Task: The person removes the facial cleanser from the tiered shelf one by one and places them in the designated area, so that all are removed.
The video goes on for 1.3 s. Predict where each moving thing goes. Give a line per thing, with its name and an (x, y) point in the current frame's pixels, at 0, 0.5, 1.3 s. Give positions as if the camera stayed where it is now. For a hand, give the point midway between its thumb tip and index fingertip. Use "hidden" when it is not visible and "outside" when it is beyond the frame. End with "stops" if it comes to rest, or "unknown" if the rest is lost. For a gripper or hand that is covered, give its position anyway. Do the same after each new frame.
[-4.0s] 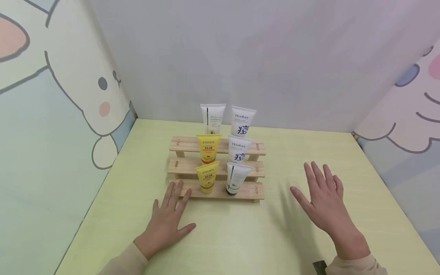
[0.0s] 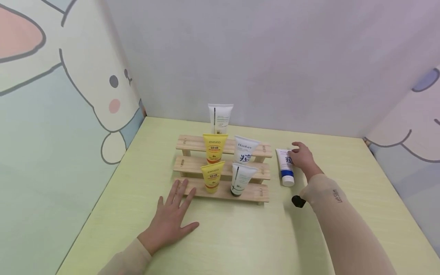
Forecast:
right hand: (294, 148) (315, 128) (295, 101)

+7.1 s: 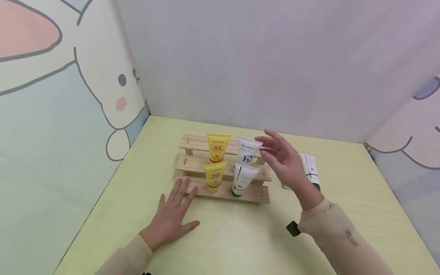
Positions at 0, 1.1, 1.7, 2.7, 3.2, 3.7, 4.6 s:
white tube with blue band: (247, 154) (247, 154) (263, 149) (344, 175) (335, 177) stops
right hand: (265, 142) (251, 145) (274, 136) (350, 154) (344, 156) (348, 157) (354, 136)

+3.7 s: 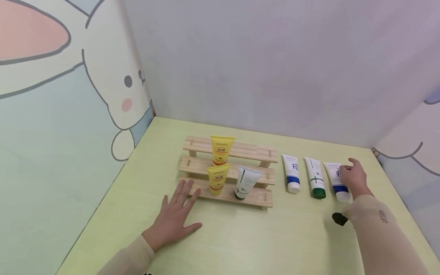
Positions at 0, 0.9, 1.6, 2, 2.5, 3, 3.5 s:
right hand: (354, 162) (361, 142) (293, 137) (249, 137) (225, 139) (222, 141) unknown

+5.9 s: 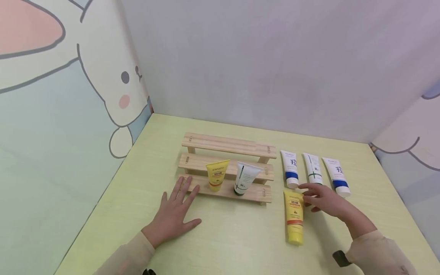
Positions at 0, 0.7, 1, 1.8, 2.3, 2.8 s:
right hand: (303, 196) (346, 161) (317, 162) (251, 170) (248, 170) unknown

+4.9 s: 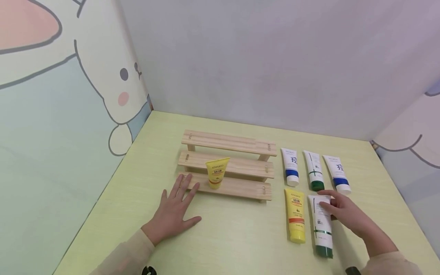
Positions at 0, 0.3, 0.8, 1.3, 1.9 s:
right hand: (322, 200) (326, 202) (351, 196) (372, 176) unknown

